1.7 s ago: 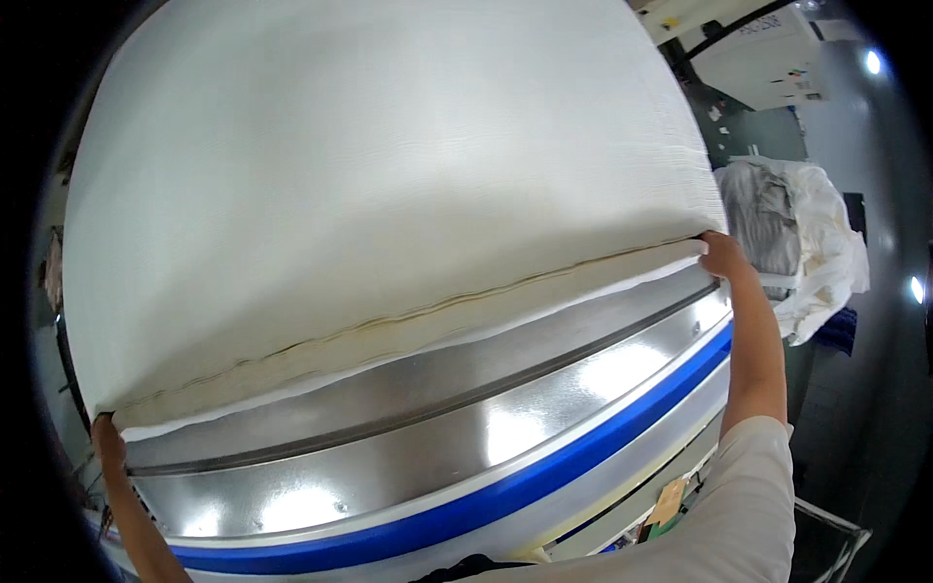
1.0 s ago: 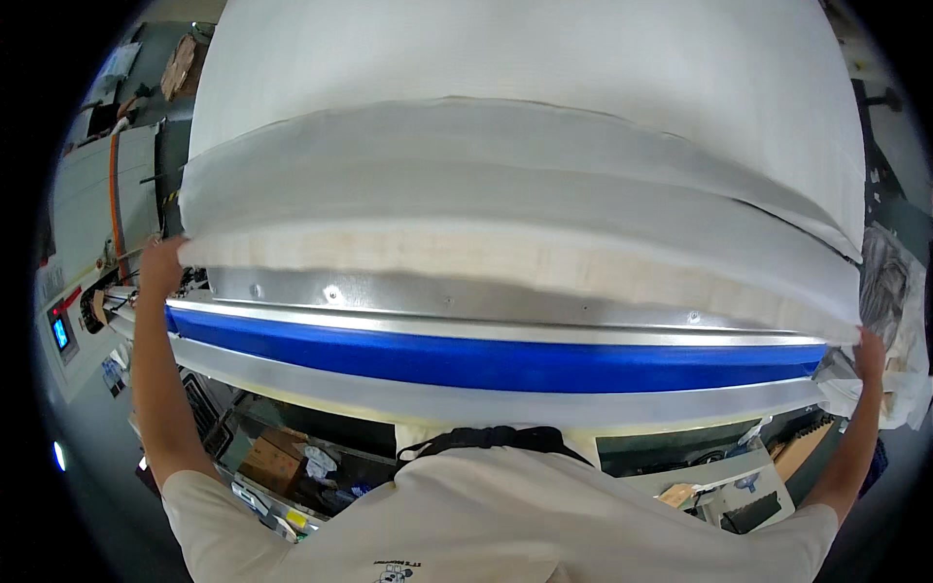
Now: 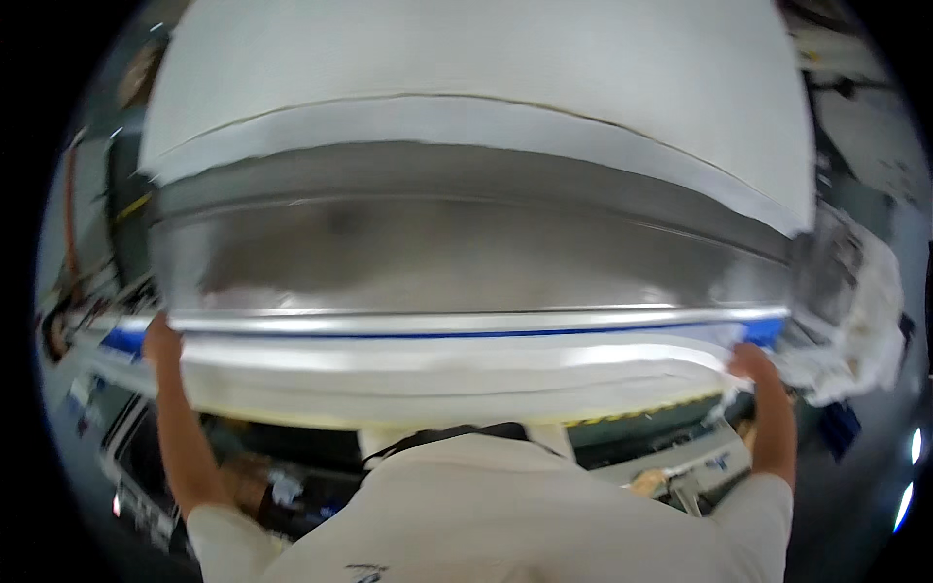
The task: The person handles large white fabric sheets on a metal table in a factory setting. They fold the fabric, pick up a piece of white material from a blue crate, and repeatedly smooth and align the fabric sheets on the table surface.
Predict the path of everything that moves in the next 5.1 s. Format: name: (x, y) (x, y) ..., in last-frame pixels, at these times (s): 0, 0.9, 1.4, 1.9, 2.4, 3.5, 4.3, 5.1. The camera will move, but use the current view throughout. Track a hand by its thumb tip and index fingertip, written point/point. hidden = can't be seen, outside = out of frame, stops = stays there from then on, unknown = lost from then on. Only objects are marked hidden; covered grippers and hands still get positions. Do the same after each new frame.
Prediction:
bundle of white fabric strips: (459, 364) (288, 373) (288, 373) (288, 373) (288, 373) hidden hidden hidden
bundle of white fabric strips: hidden hidden hidden hidden (259, 125) (395, 126) (531, 169) (473, 345)
left hand: (168, 327)/(163, 314) (218, 210)/(200, 198) (225, 201)/(208, 184) (211, 197)/(192, 181) (178, 153)/(164, 136) (177, 178)/(180, 164) (150, 195)/(151, 195) (165, 348)/(171, 337)
right hand: (732, 367)/(736, 357) (634, 264)/(639, 259) (190, 119)/(201, 110) (190, 107)/(202, 97) (189, 104)/(201, 96) (636, 117)/(646, 152) (794, 238)/(791, 228) (785, 353)/(781, 344)

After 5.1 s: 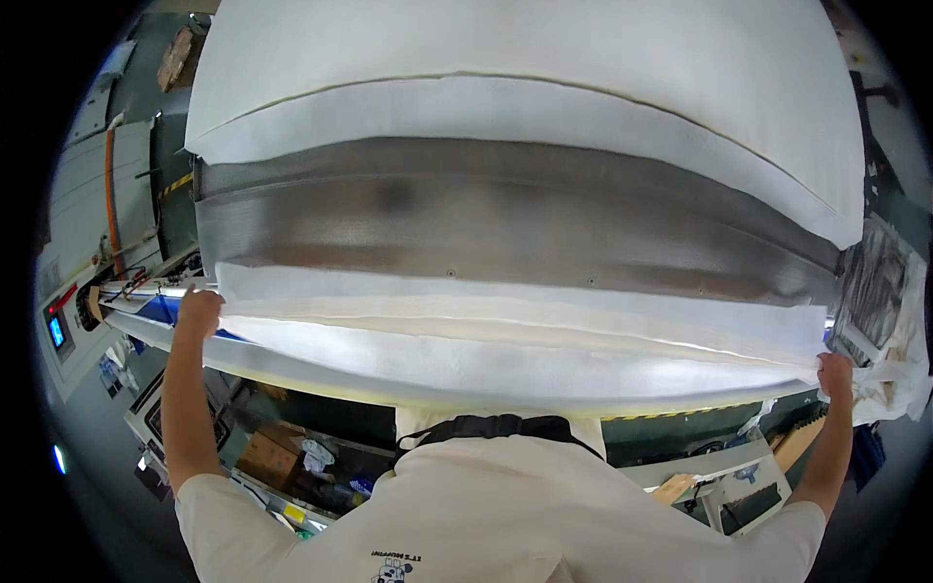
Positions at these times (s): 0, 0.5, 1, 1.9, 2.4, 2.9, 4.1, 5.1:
bundle of white fabric strips: (518, 328) (476, 342) (519, 344) (328, 340) (328, 340) (328, 340) hidden hidden
bundle of white fabric strips: hidden hidden hidden hidden hidden hidden (393, 115) (576, 178)
left hand: (208, 316)/(215, 305) (233, 336)/(232, 333) (213, 292)/(212, 286) (260, 192)/(244, 180) (272, 178)/(258, 161) (246, 166)/(228, 148) (222, 174)/(217, 149) (192, 172)/(198, 168)
right hand: (824, 367)/(821, 357) (804, 370)/(805, 372) (769, 376)/(771, 360) (665, 247)/(670, 242) (240, 100)/(252, 90) (239, 90)/(250, 81) (368, 94)/(401, 97) (838, 243)/(837, 234)

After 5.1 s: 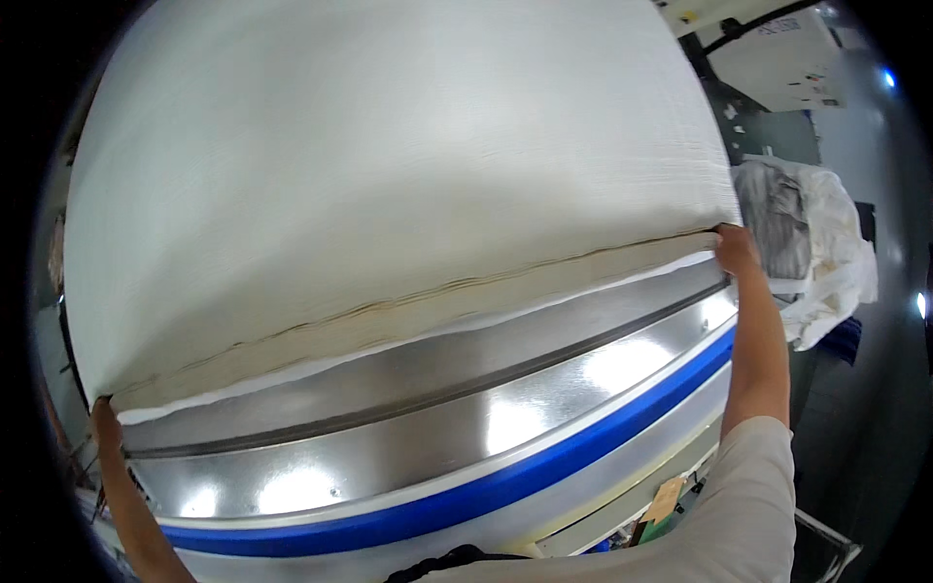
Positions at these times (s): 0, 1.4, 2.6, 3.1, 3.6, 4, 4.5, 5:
bundle of white fabric strips: (423, 316) (370, 528) (157, 561) stops
bundle of white fabric strips: hidden hidden hidden hidden hidden hidden (149, 373) (154, 399)
left hand: (108, 399)/(111, 392) (202, 535)/(200, 532) (181, 484)/(177, 473) (167, 417)/(151, 407) (174, 419)/(157, 407) (175, 419)/(158, 407) (119, 387)/(99, 375) (134, 411)/(120, 402)
right hand: (720, 243)/(717, 232) (746, 361)/(748, 363) (684, 379)/(690, 362) (492, 379)/(499, 371) (113, 359)/(118, 348) (112, 347)/(117, 334) (111, 344)/(115, 333) (115, 387)/(123, 377)

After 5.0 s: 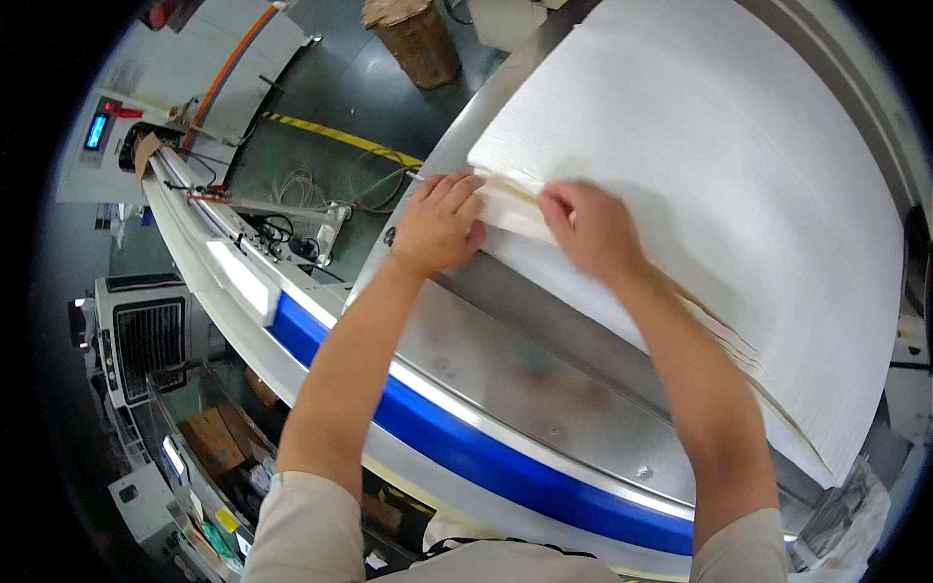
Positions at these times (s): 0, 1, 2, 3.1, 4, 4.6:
bundle of white fabric strips: (569, 262) (675, 385) (604, 487) (581, 502) (603, 491) (536, 474)
left hand: (474, 222)/(479, 198) (373, 163)/(379, 149) (312, 327)/(323, 318) (323, 306)/(320, 300) (539, 402)/(545, 395) (660, 471)/(660, 462)
right hand: (548, 200)/(553, 204) (826, 470)/(824, 470) (791, 555)/(790, 548) (752, 571)/(754, 571) (733, 559)/(741, 551) (684, 554)/(690, 540)

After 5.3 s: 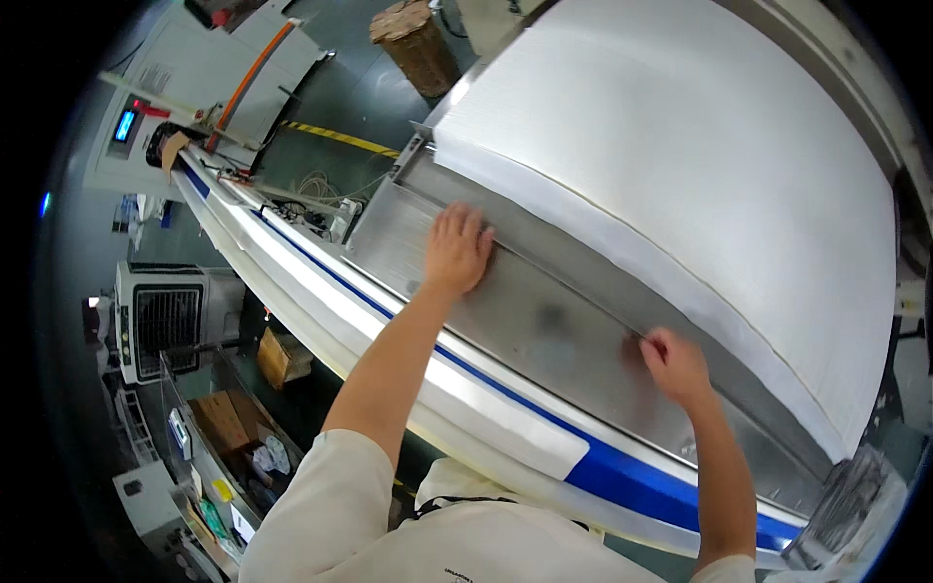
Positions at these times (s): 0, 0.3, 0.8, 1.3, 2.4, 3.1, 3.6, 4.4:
bundle of white fabric strips: hidden hidden hidden (528, 180) (702, 320) (717, 329) (658, 414) (556, 442)
left hand: (488, 232)/(479, 211) (502, 240)/(491, 215) (497, 239)/(489, 212) (466, 158)/(472, 130) (402, 141)/(409, 138) (382, 144)/(397, 136) (312, 216)/(323, 214) (310, 278)/(306, 274)
right hand: (650, 348)/(653, 347) (528, 162)/(535, 163) (496, 126)/(505, 128) (499, 125)/(506, 128) (827, 407)/(821, 424) (840, 464)/(840, 457) (814, 530)/(815, 519) (766, 552)/(765, 554)

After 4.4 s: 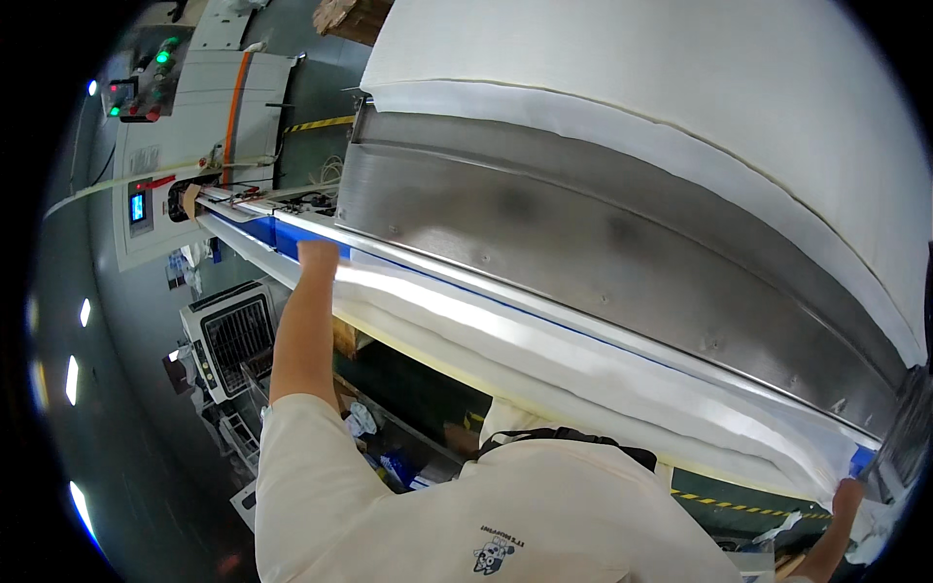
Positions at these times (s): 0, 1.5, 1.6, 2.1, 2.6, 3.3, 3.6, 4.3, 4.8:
bundle of white fabric strips: (583, 357) (488, 311) (488, 311) (488, 311) (488, 311) (488, 311) (488, 311) hidden hidden
bundle of white fabric strips: hidden hidden hidden hidden hidden (485, 91) (487, 99) (707, 175) (753, 219)
left hand: (331, 250)/(329, 248) (428, 160)/(414, 147) (445, 147)/(430, 130) (457, 146)/(439, 124) (430, 125)/(413, 101) (415, 97)/(406, 83) (412, 108)/(407, 92) (389, 104)/(397, 98) (351, 113)/(354, 108)
right hand: (842, 489)/(841, 492) (810, 407)/(815, 408) (800, 356)/(805, 355) (452, 61)/(463, 57) (439, 51)/(453, 46) (438, 49)/(451, 45) (429, 56)/(441, 55) (884, 279)/(877, 306) (908, 366)/(911, 357)

